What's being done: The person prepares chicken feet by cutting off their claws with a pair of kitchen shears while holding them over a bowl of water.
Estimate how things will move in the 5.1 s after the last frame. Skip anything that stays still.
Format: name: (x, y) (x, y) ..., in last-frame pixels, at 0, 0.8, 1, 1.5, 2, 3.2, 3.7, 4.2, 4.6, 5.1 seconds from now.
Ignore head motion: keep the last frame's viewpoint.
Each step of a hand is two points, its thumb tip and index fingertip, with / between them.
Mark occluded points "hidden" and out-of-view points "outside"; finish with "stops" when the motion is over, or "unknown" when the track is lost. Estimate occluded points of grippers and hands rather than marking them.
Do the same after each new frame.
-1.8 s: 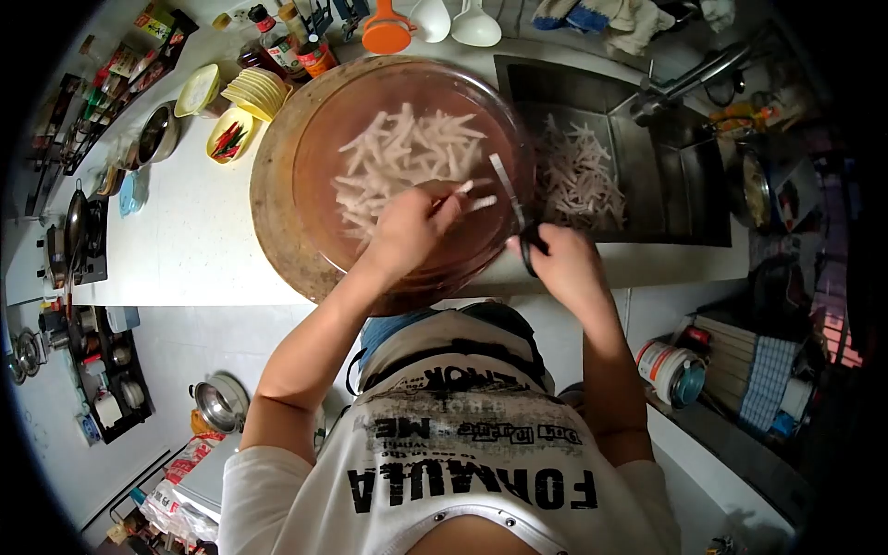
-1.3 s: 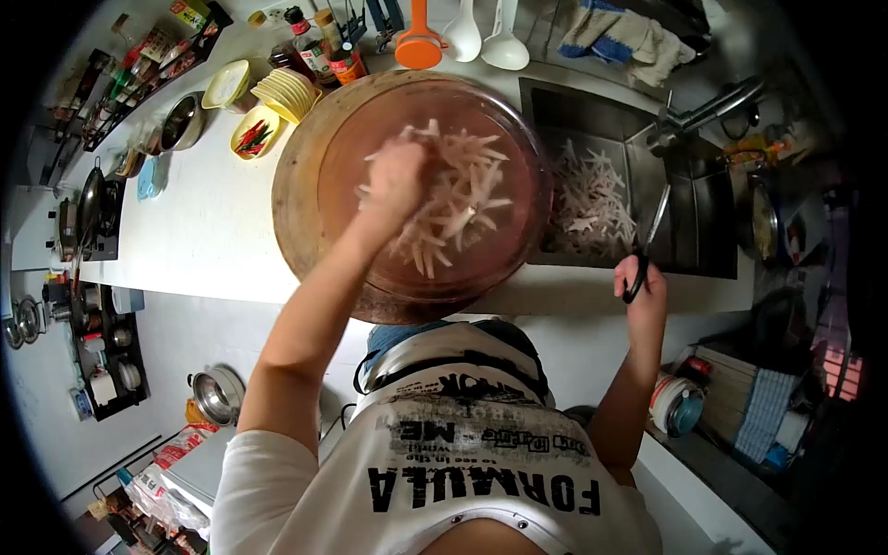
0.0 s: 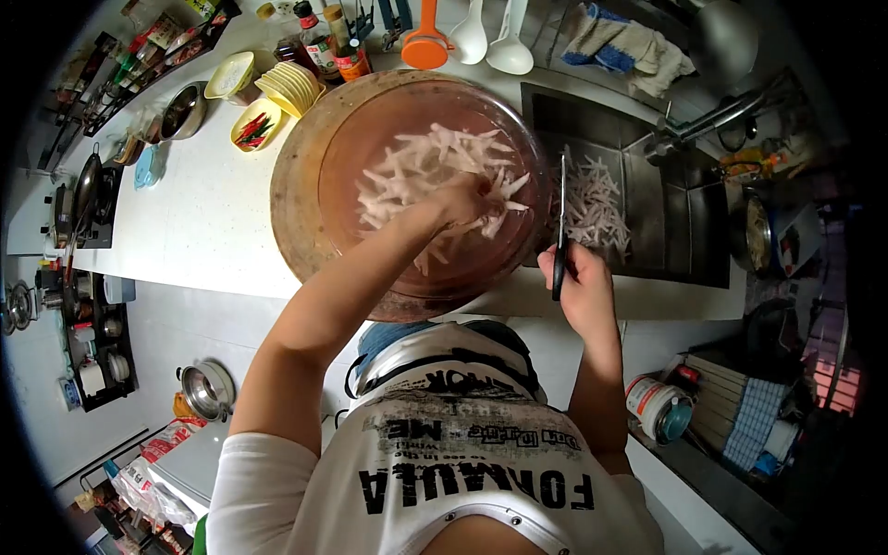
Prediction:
black-handled kitchen shears: (562, 232) (527, 224) (528, 225) (520, 227) (518, 230) (518, 229) (523, 239) (515, 244) (512, 249) (510, 258)
pale chicken foot: (502, 194) (500, 215) (504, 217) (504, 226) (495, 225) (476, 214) (459, 202) (464, 204) (466, 206) (472, 210)
left hand: (501, 213)/(488, 192) (504, 211)/(491, 210) (499, 215)/(490, 207) (496, 222)/(487, 219) (476, 228)/(469, 228) (481, 225)/(489, 203) (479, 212)/(478, 210) (482, 218)/(480, 215) (473, 210)/(475, 217) (462, 197)/(471, 216)
right hand: (540, 256)/(548, 264) (522, 253)/(556, 248) (521, 253)/(555, 247) (515, 252)/(548, 241) (525, 259)/(546, 252) (514, 256)/(541, 262) (508, 260)/(537, 272) (509, 270)/(537, 281) (507, 273)/(532, 290) (494, 286)/(526, 288)

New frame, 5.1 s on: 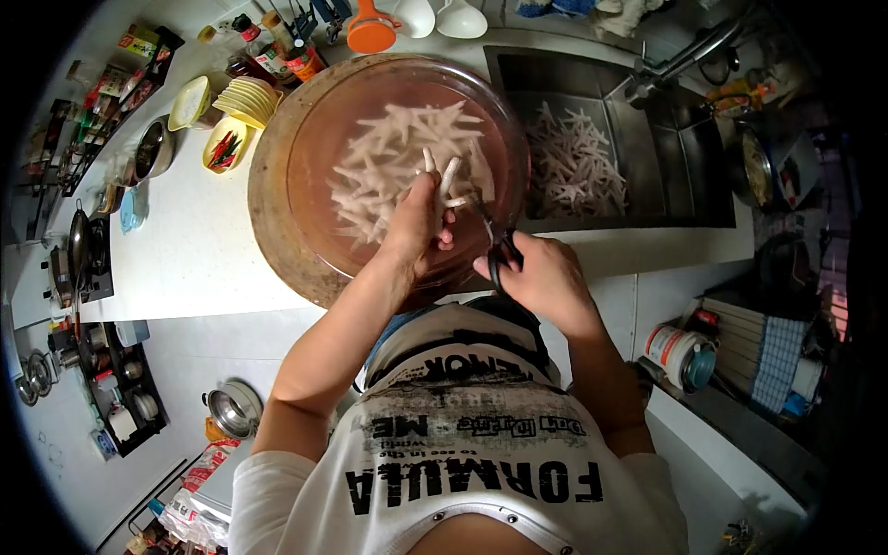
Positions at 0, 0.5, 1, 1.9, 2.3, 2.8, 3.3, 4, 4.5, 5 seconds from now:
black-handled kitchen shears: (493, 232) (488, 230) (499, 226) (606, 191) (495, 174) (489, 182) (496, 193) (521, 192) (504, 192) (507, 195)
pale chicken foot: hidden hidden hidden (467, 140) (465, 172) (462, 185) (466, 188) (453, 185) (458, 186) (441, 178)
left hand: (431, 177)/(445, 194) (439, 179)/(456, 212) (450, 176)/(472, 194) (466, 149)/(466, 155) (461, 172)/(461, 170) (458, 184)/(455, 182) (456, 185)/(451, 179) (464, 196)/(450, 195) (465, 199)/(461, 173) (460, 187)/(451, 186)
right hand: (479, 265)/(516, 260) (484, 262)/(521, 254) (500, 252)/(527, 257) (595, 224)/(604, 225) (500, 207)/(531, 192) (493, 213)/(529, 193) (501, 221)/(531, 212) (518, 217)/(543, 223) (498, 224)/(535, 221) (504, 221)/(531, 228)

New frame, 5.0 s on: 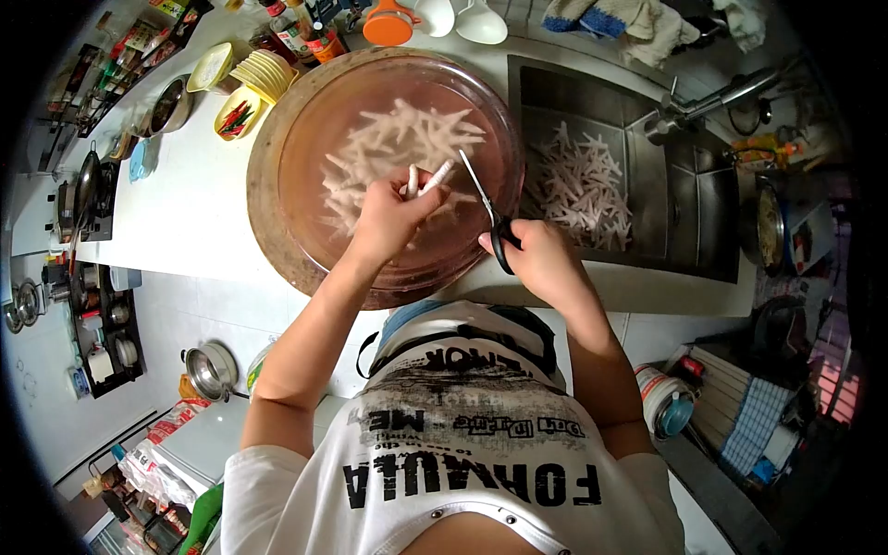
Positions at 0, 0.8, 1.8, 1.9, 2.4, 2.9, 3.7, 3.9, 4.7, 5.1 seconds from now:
black-handled kitchen shears: (491, 212) (507, 210) (476, 219) (479, 223) (490, 243) (619, 232) (591, 230) (541, 256) (439, 230) (434, 228)
pale chicken foot: (426, 185) (440, 189) (420, 192) (421, 194) (432, 200) (564, 173) hidden hidden hidden hidden
pale chicken foot: hidden hidden hidden hidden hidden hidden hidden (356, 174) (388, 209) (390, 212)
left hand: (442, 196)/(435, 193) (440, 213)/(441, 181) (422, 199)/(426, 196) (421, 199)/(425, 197) (431, 200)/(436, 205) (580, 176)/(554, 155) (364, 220)/(374, 204) (360, 189)/(380, 179) (397, 211)/(407, 221) (383, 195)/(397, 208)
right hand: (482, 239)/(511, 250) (496, 235)/(522, 247) (469, 259)/(508, 244) (475, 261)/(512, 246) (502, 264)/(520, 263) (605, 242)/(605, 266) (565, 258)/(563, 276) (513, 270)/(513, 278) (435, 256)/(465, 256) (421, 262)/(464, 264)

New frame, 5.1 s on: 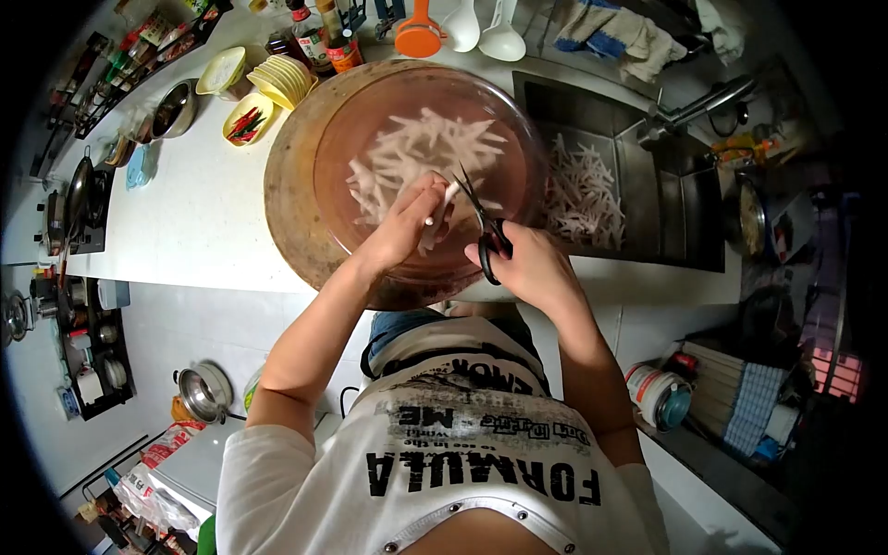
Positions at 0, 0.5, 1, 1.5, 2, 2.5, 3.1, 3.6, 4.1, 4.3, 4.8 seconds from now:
black-handled kitchen shears: (481, 221) (482, 245) (475, 231) (488, 235) (523, 176) (506, 176) (476, 203) (499, 203) (504, 153) (490, 162) (449, 190)
pale chicken foot: (443, 205) (435, 217) (430, 234) (420, 226) (452, 222) (430, 187) (420, 190) (435, 182) (441, 187) (439, 174) (410, 167)
left hand: (437, 189)/(448, 202) (432, 194)/(441, 211) (442, 198)/(450, 219) (426, 188)/(435, 209) (438, 201)/(453, 188) (435, 189)/(437, 176) (434, 188)/(442, 187) (437, 190)/(439, 179) (453, 195)/(441, 151) (439, 188)/(439, 172) (405, 158)/(419, 175)
right hand: (473, 251)/(507, 254) (480, 265)/(501, 269) (471, 259)/(498, 260) (481, 261)/(501, 271) (486, 188)/(488, 194) (474, 197)/(476, 206) (473, 229)/(506, 221) (494, 229)/(513, 240) (470, 179)/(474, 179) (460, 187)/(464, 190) (438, 229)/(480, 214)

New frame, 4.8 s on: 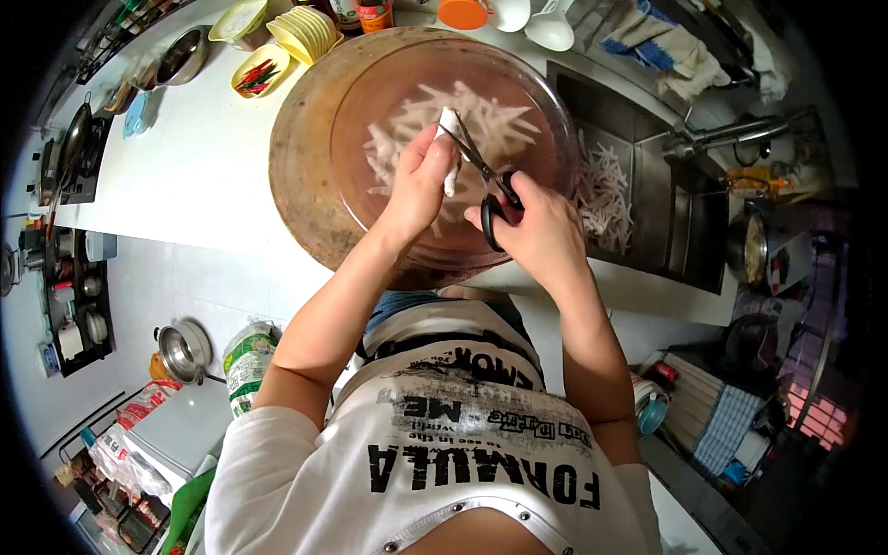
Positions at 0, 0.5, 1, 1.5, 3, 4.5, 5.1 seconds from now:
black-handled kitchen shears: (487, 175) (491, 172) (494, 183) (500, 204) (625, 234) (498, 175) (484, 165)
left hand: (446, 132)/(457, 153) (443, 129)/(462, 146) (443, 130)/(455, 152) (460, 154)/(466, 166) (463, 126)/(492, 95) (453, 139)/(451, 135) (450, 137)/(457, 134)
right hand: (471, 215)/(515, 205) (479, 213)/(523, 200) (503, 216)/(526, 212) (502, 233)/(527, 237) (621, 219)/(599, 246) (480, 194)/(489, 216) (464, 193)/(494, 202)

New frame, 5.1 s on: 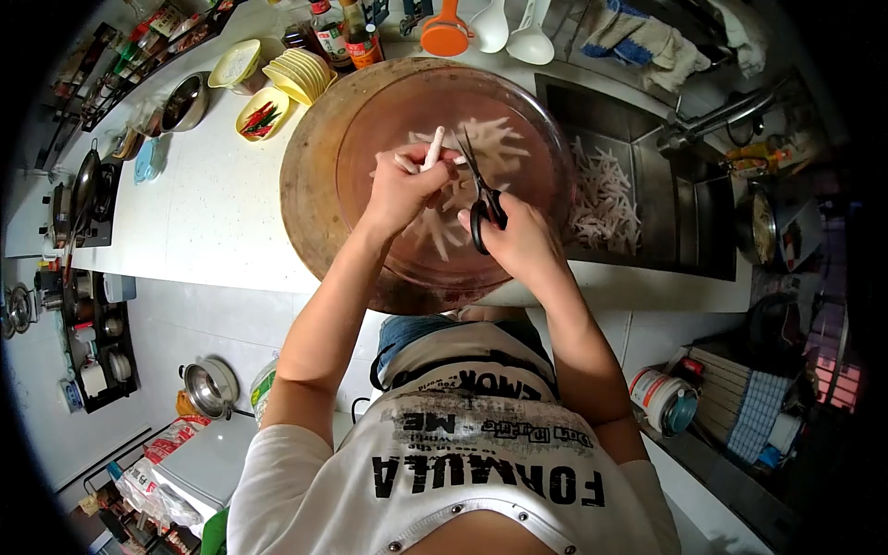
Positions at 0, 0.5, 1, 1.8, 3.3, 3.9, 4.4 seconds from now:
black-handled kitchen shears: (480, 187) (488, 192) (518, 155) (519, 169) (504, 211) (501, 212) (495, 227)
pale chicken foot: (429, 157) (437, 162) (466, 199) (439, 158) (446, 164) (456, 180) (461, 207)
left hand: (444, 165)/(451, 161) (454, 170)/(461, 164) (463, 163)/(478, 190) (457, 158)/(460, 155) (461, 155)/(466, 161) (476, 181)/(464, 168) (470, 203)/(463, 192)
right hand: (464, 216)/(494, 221) (478, 216)/(500, 226) (480, 180)/(484, 182) (495, 197)/(515, 203) (489, 228)/(498, 244) (480, 233)/(507, 256) (482, 259)/(502, 265)

